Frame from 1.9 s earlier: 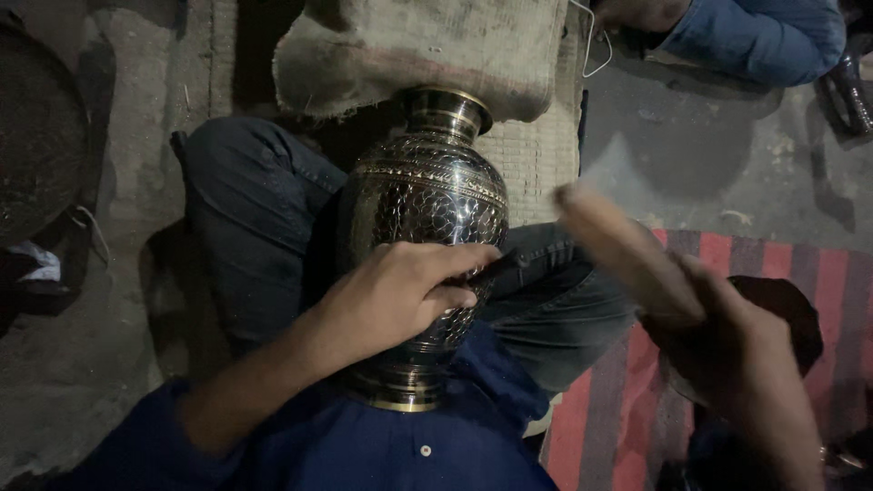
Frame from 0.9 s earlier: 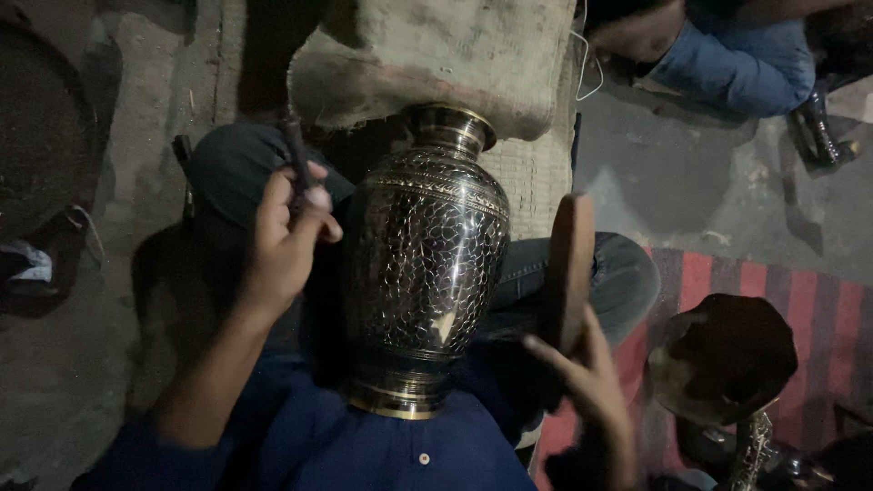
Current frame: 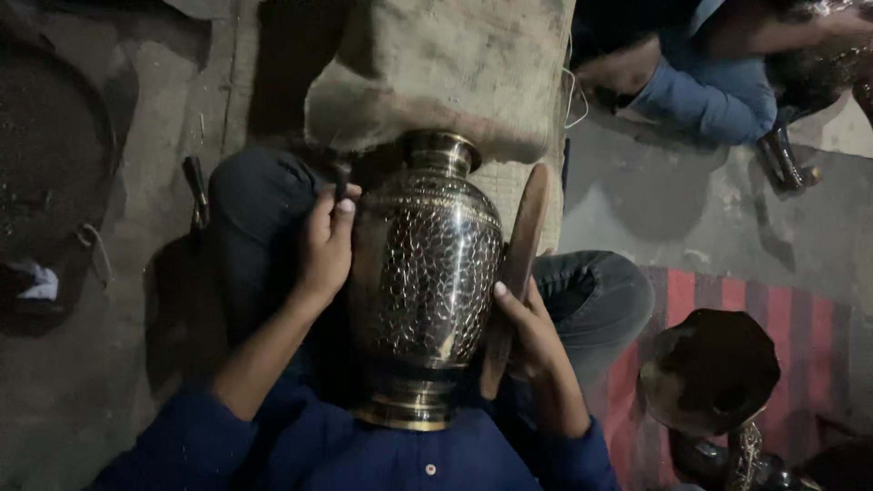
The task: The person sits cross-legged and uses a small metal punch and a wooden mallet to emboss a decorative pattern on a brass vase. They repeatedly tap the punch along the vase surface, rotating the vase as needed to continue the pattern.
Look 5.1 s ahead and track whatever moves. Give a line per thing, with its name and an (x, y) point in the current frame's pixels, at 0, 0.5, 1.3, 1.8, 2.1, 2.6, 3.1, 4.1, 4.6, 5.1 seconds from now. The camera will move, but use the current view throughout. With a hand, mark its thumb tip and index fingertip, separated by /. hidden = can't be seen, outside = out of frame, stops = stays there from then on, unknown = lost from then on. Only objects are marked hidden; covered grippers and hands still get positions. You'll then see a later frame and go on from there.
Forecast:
small metal punch: (341, 187) (493, 239) (524, 302) (503, 258) (497, 249) (522, 278) (520, 283) (468, 319) (451, 327) (460, 331)
flat wooden mallet: (516, 277) (564, 337) (608, 375) (602, 311) (661, 284) (651, 339) (604, 337) (558, 337) (577, 333) (594, 343)
left hand: (353, 185)/(364, 179) (478, 291)/(514, 233) (484, 311)/(529, 298) (483, 293)/(505, 250) (484, 288)/(499, 242) (486, 304)/(524, 271) (483, 302)/(519, 275) (458, 353)/(466, 304) (452, 351)/(450, 312) (457, 354)/(457, 313)
right hand: (501, 289)/(503, 262) (526, 379)/(554, 340) (560, 405)/(602, 374) (624, 359)/(625, 309) (622, 344)/(645, 311) (602, 379)/(642, 330) (575, 382)/(617, 333) (592, 380)/(595, 330) (616, 390)/(615, 308) (638, 395)/(632, 322)

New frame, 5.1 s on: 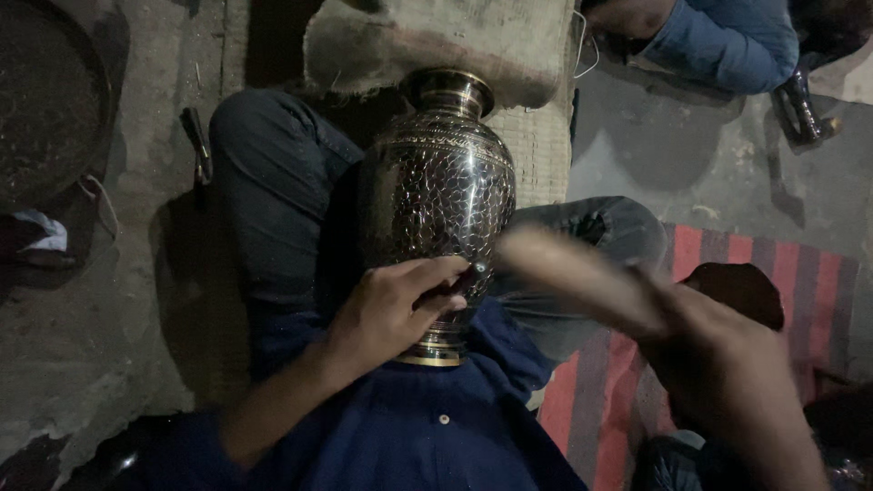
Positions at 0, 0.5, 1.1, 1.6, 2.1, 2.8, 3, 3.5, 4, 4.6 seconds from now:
small metal punch: (467, 280) (495, 298) (507, 334) (498, 305) (496, 312) (419, 299) (404, 303) (449, 273) (424, 296) (410, 296)
flat wooden mallet: (600, 289) (647, 337) (571, 388) (555, 359) (610, 359) (550, 272) (527, 280) (585, 252) (569, 277) (561, 278)
left hand: (464, 302)/(463, 262) (474, 317)/(503, 284) (463, 338)/(507, 331) (472, 324)/(514, 298) (467, 328)/(504, 303) (445, 315)/(437, 274) (437, 309)/(422, 293) (460, 303)/(460, 256) (445, 314)/(434, 282) (440, 310)/(424, 284)
right hand: (643, 339)/(640, 266) (641, 332)/(649, 310) (593, 403)/(590, 375) (540, 387)/(569, 347) (630, 366)/(632, 339) (647, 316)/(602, 249) (648, 318)/(577, 245) (623, 292)/(617, 216) (624, 320)/(610, 227) (655, 313)/(593, 254)

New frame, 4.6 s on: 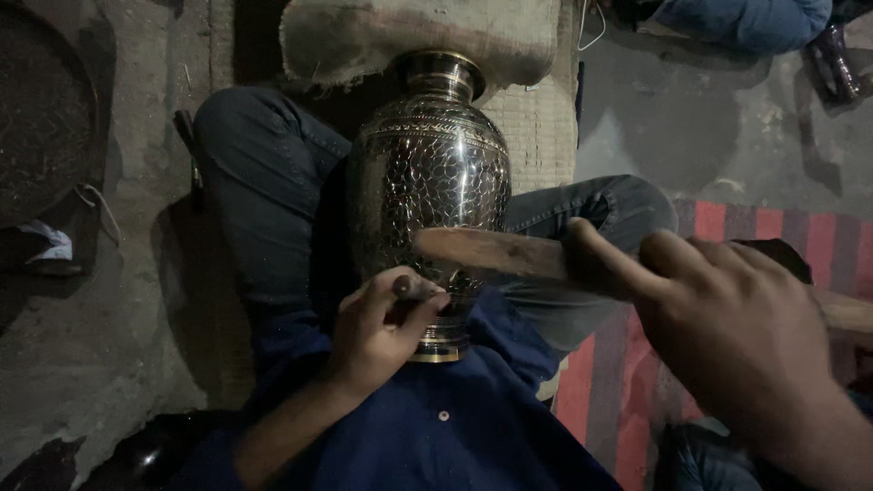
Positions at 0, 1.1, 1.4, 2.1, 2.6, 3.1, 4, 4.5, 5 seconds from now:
small metal punch: (409, 289) (491, 291) (502, 301) (482, 279) (479, 285) (458, 287) (425, 287) (460, 288) (497, 319)
flat wooden mallet: (566, 265) (580, 323) (630, 365) (566, 337) (647, 306) (590, 280) (589, 251) (639, 281) (603, 370)
left hand: (441, 303)/(422, 277) (474, 314)/(505, 276) (470, 320)/(504, 290) (465, 317)/(489, 265) (461, 313)/(484, 273) (452, 314)/(461, 268) (444, 311)/(432, 277) (459, 311)/(462, 269) (468, 328)/(507, 303)
right hand: (667, 298)/(598, 237) (613, 355)/(608, 319) (588, 394)/(622, 350) (554, 376)/(590, 330) (595, 339)/(627, 305) (620, 314)/(630, 248) (655, 279)/(606, 207) (679, 327)/(648, 257) (627, 375)/(608, 358)

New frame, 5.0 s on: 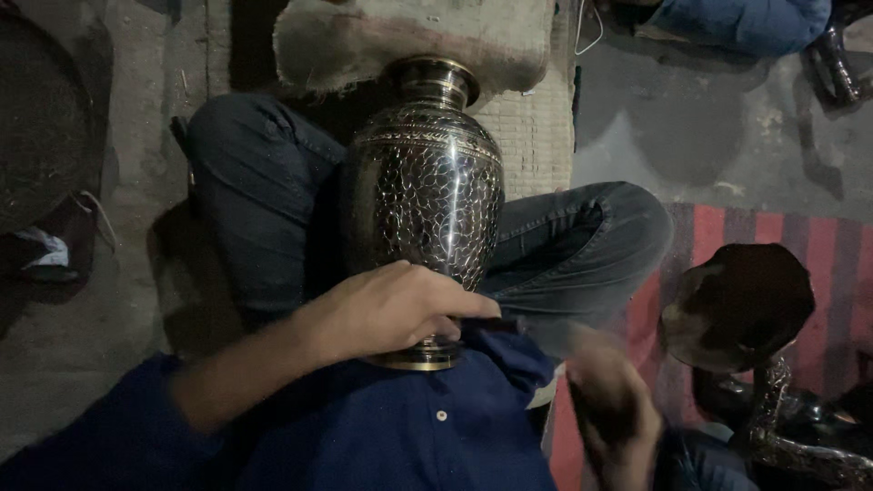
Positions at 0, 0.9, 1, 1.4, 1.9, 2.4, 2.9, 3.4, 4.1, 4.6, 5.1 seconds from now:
engraved brass vase: (423, 209) (423, 209) (420, 220) (436, 230) (444, 239) (427, 221) (427, 221) (428, 202) stops
small metal punch: (491, 325) (292, 132) (311, 134) (348, 117) (411, 87) (383, 114) (342, 110) (401, 213) (474, 290) (435, 290) (460, 291)
flat wooden mallet: (600, 375) (584, 228) (560, 194) (544, 202) (553, 215) (518, 210) (531, 224) (591, 297) (563, 305) (576, 332) (581, 321)
left hand: (462, 334)/(501, 309) (313, 127)/(329, 131) (331, 121)/(348, 119) (363, 110)/(381, 110) (408, 105)/(414, 100) (384, 121)/(389, 119) (356, 110)/(370, 114) (422, 254)/(425, 221) (464, 314)/(487, 273) (443, 310)/(439, 271) (453, 311)/(461, 275)
right hand: (625, 380)/(605, 362) (531, 281)/(557, 233) (516, 238)/(540, 188) (524, 212)/(519, 183) (542, 211)/(505, 198) (509, 198)/(487, 189) (506, 242)/(507, 215) (547, 323)/(570, 293) (570, 354)/(592, 324) (633, 377)/(627, 308) (621, 369)/(635, 320)

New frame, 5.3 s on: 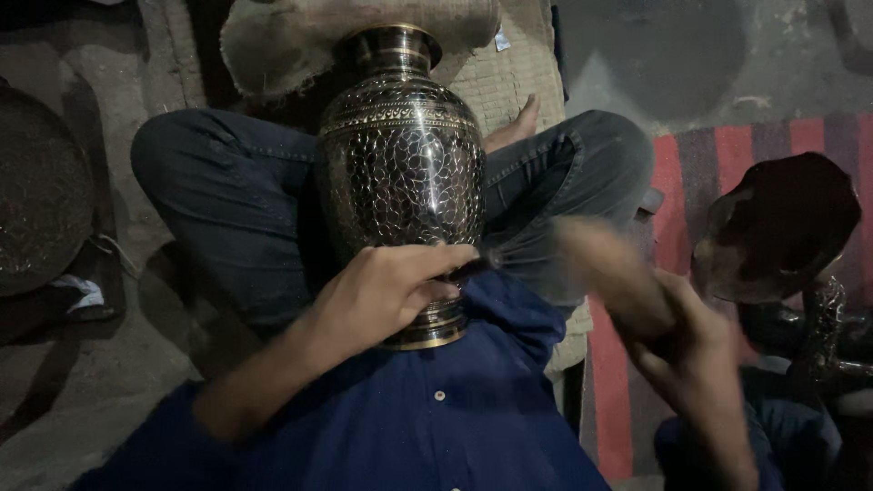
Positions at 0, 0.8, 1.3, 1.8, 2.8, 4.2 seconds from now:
small metal punch: (468, 269) (490, 315) (493, 288) (482, 284) hidden (401, 290)
flat wooden mallet: (621, 282) (599, 367) (598, 347) (663, 311) (534, 299) (573, 262)
left hand: (459, 283)/(479, 246) (457, 315)/(507, 303) (466, 312)/(508, 282) (464, 303)/(492, 265) (425, 302)/(405, 287) (436, 294)/(407, 269)
right hand: (630, 312)/(651, 280) (568, 369)/(583, 362) (562, 368)/(598, 334) (582, 329)/(603, 303) (615, 290)/(571, 221) (658, 270)/(601, 217)

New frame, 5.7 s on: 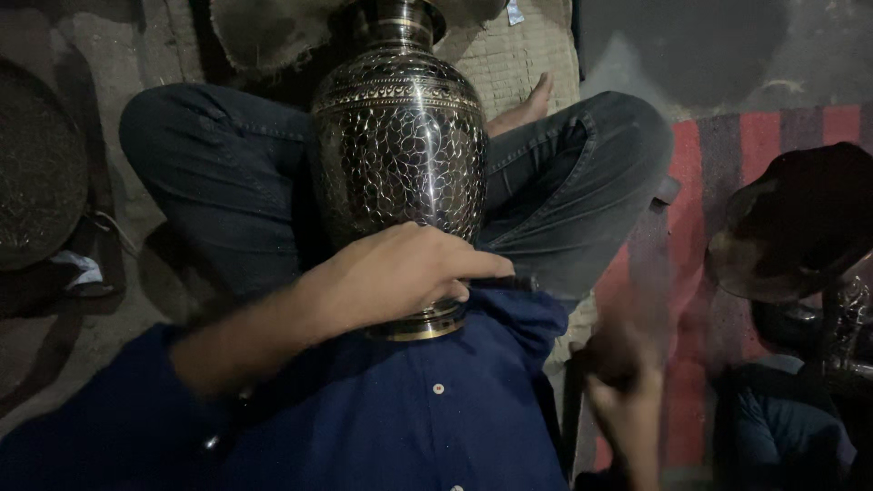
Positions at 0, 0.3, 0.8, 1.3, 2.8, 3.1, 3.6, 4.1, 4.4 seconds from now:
engraved brass vase: (401, 160) (401, 160) (401, 160) (401, 160) (401, 160) (401, 160) (401, 160) (401, 160) (401, 183)
small metal punch: (503, 282) (505, 305) (457, 264) (467, 264) (434, 271) (453, 263) (503, 266) (266, 109) (305, 72)
flat wooden mallet: (623, 341) (632, 370) (546, 285) (611, 265) (611, 265) (610, 260) (612, 301) (600, 322) hidden
left hand: (472, 300)/(512, 267) (474, 296)/(527, 293) (449, 288)/(468, 245) (451, 288)/(470, 243) (447, 290)/(436, 250) (455, 287)/(455, 245) (462, 290)/(502, 268) (292, 111)/(303, 106) (324, 54)/(344, 49)
right hand: (584, 361)/(622, 324) (550, 377)/(586, 341) (577, 335)/(583, 283) (622, 304)/(650, 259) (652, 298)/(644, 213) (675, 278)/(662, 217) (637, 333)/(652, 289) (586, 291)/(614, 279) (588, 268)/(617, 244)

